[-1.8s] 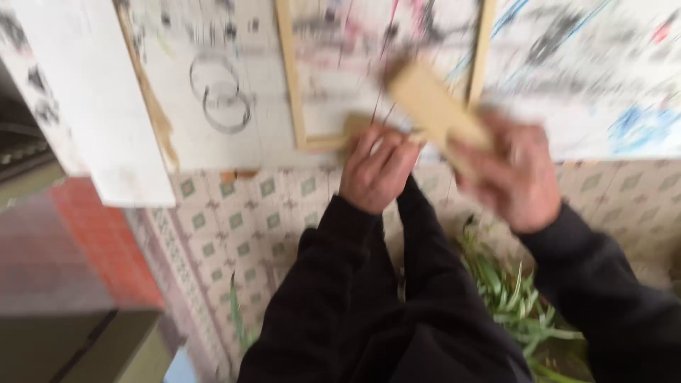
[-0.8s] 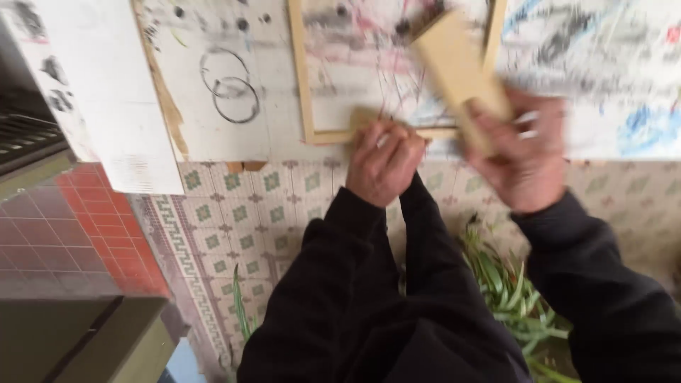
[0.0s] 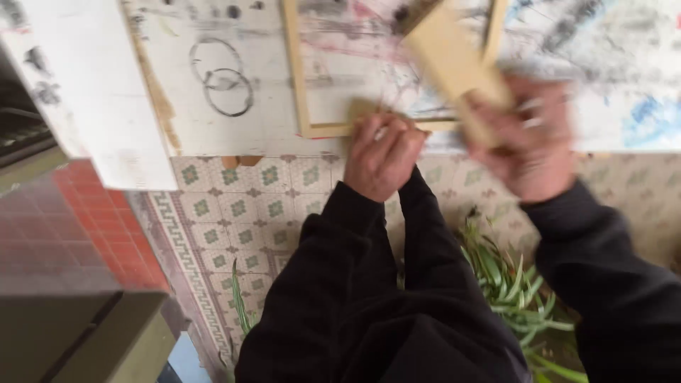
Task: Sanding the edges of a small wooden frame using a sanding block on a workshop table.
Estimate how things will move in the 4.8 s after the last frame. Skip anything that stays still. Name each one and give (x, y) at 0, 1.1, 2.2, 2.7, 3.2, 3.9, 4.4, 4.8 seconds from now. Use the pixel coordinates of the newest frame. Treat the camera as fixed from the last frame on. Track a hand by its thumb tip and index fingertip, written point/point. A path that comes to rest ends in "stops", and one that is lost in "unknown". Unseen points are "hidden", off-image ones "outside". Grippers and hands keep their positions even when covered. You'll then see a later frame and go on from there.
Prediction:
sanding block: (458, 70) (457, 102) (570, 201) (564, 203) (607, 203) (503, 83) (483, 115) (470, 70)
small wooden frame: (394, 40) (393, 36) (386, 21) (383, 26) outside (380, 16) stops
left hand: (420, 148)/(414, 149) (428, 142)/(421, 144) (473, 156)/(465, 131) (470, 168)/(475, 146) (506, 67)/(491, 13) (424, 135)/(433, 116) (422, 132)/(433, 117) (418, 140)/(429, 129)
right hand: (473, 162)/(474, 128) (487, 168)/(506, 134) (555, 239)/(580, 217) (548, 247)/(574, 222) (575, 246)/(610, 223) (488, 142)/(507, 113) (490, 156)/(497, 119) (480, 155)/(489, 118)

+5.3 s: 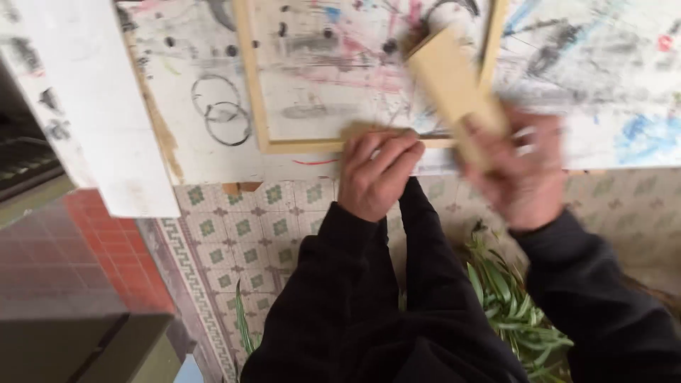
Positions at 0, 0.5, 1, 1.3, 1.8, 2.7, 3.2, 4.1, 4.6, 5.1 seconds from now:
sanding block: (458, 96) (475, 82) (476, 96) (464, 87) (481, 90) (443, 127) (448, 105) (448, 135) (435, 118) (453, 89)
small wooden frame: (370, 49) (371, 39) (368, 52) (371, 43) (369, 46) (359, 31) (368, 38) (355, 32) (360, 32) (368, 40)
left hand: (410, 166)/(418, 156) (406, 161)/(415, 150) (402, 165)/(411, 155) (408, 161)/(415, 151) (401, 163)/(408, 150) (405, 155)/(413, 144) (407, 163)/(415, 151) (406, 152)/(416, 141) (409, 153)/(418, 143) (406, 159)/(414, 150)

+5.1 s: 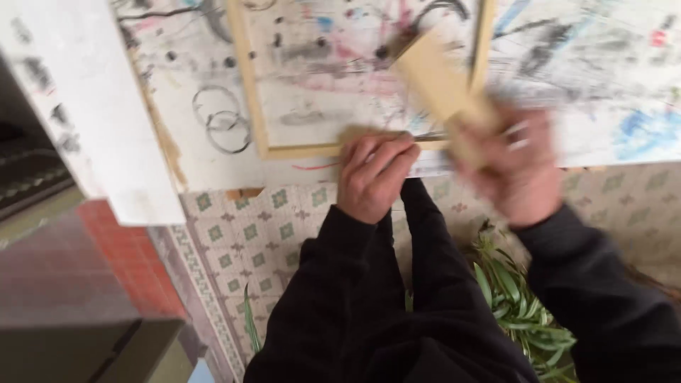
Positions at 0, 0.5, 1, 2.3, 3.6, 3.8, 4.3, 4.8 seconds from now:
sanding block: (447, 96) (475, 94) (478, 114) (447, 140) (442, 131) (444, 114) (450, 112) (443, 101)
left hand: (403, 164)/(411, 155) (399, 168)/(405, 156) (400, 160)/(409, 149) (413, 154)/(402, 149) (409, 157)/(396, 154) (410, 163)/(397, 161) (414, 165)/(400, 163) (407, 160)/(397, 154)
right hand: (462, 174)/(469, 135) (466, 177)/(461, 145) (473, 166)/(472, 137) (477, 170)/(480, 138) (474, 169)/(477, 140) (466, 179)/(471, 147) (471, 181)/(475, 151) (465, 173)/(466, 144)

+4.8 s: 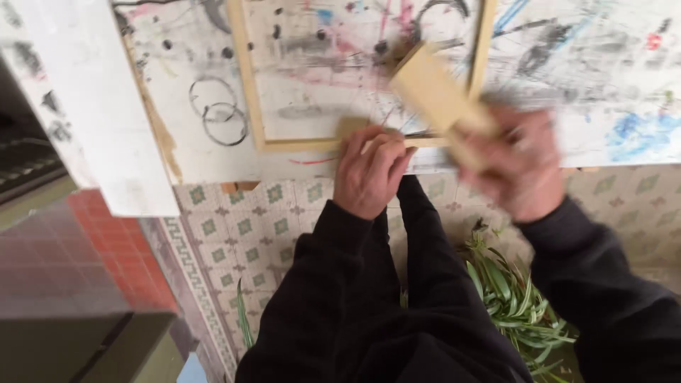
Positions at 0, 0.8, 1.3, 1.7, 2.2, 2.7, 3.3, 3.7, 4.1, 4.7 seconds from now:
sanding block: (445, 104) (619, 196) (568, 206) (558, 211) (560, 213) (613, 209) (513, 166) (420, 133) (410, 135) (438, 128)
small wooden frame: (362, 48) (366, 45) (360, 64) (363, 65) (366, 62) (374, 57) (364, 68) (357, 65) (359, 63) (351, 57)
left hand: (408, 162)/(398, 156) (409, 162)/(406, 147) (464, 167)/(454, 140) (468, 175)/(469, 164) (480, 195)/(478, 156) (497, 104)/(479, 58) (409, 181)/(418, 157) (404, 175)/(404, 160) (406, 170)/(402, 163) (397, 163)/(385, 160)
right hand: (465, 176)/(467, 148) (590, 251)/(611, 226) (551, 254)/(579, 227) (545, 255)/(570, 229) (546, 255)/(571, 230) (597, 256)/(616, 225) (535, 201)/(538, 160) (440, 188)/(438, 164) (450, 168)/(453, 145) (452, 178)/(447, 153)

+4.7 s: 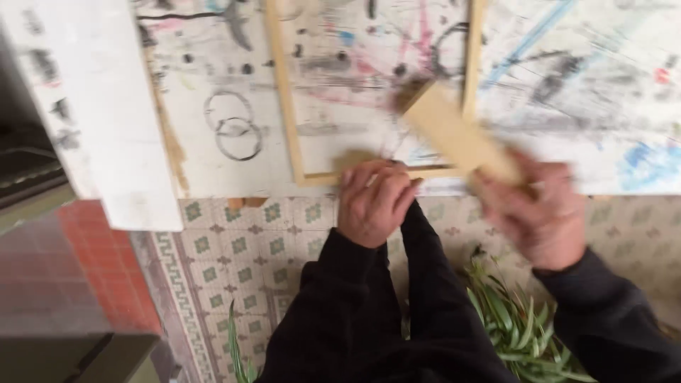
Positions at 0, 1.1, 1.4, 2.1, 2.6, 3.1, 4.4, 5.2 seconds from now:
sanding block: (462, 138) (468, 114) (449, 128) (483, 119) (469, 137) (469, 151) (469, 144) (477, 138)
small wooden frame: (377, 62) (387, 67) (383, 61) (391, 58) (379, 60) (379, 71) stops
left hand: (416, 172)/(406, 168) (419, 185)/(406, 182) (421, 185)/(407, 185) (422, 180)/(409, 179) (420, 176)/(407, 177) (420, 180)/(405, 179) (420, 174)/(406, 172) (419, 175)/(404, 173)
right hand: (473, 190)/(471, 164) (474, 200)/(475, 172) (476, 205)/(478, 176) (475, 195)/(476, 168) (470, 194)/(475, 171) (478, 203)/(478, 172) (482, 195)/(484, 164) (478, 195)/(483, 168)

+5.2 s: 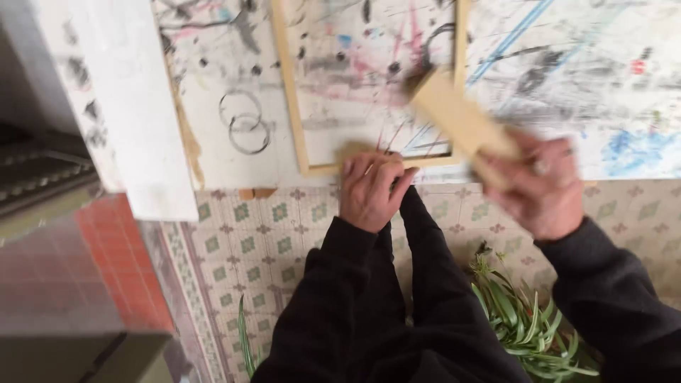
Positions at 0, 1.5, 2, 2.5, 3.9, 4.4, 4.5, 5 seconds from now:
sanding block: (466, 126) (431, 142) (438, 132) (435, 122) (434, 147) (431, 134) (462, 139) (443, 148)
right hand: (468, 179)/(472, 153) (469, 187)/(469, 161) (468, 186)/(472, 160) (469, 188)/(468, 160) (473, 184)/(473, 157) (469, 190)/(469, 163) (479, 187)/(479, 159) (482, 183)/(480, 158)

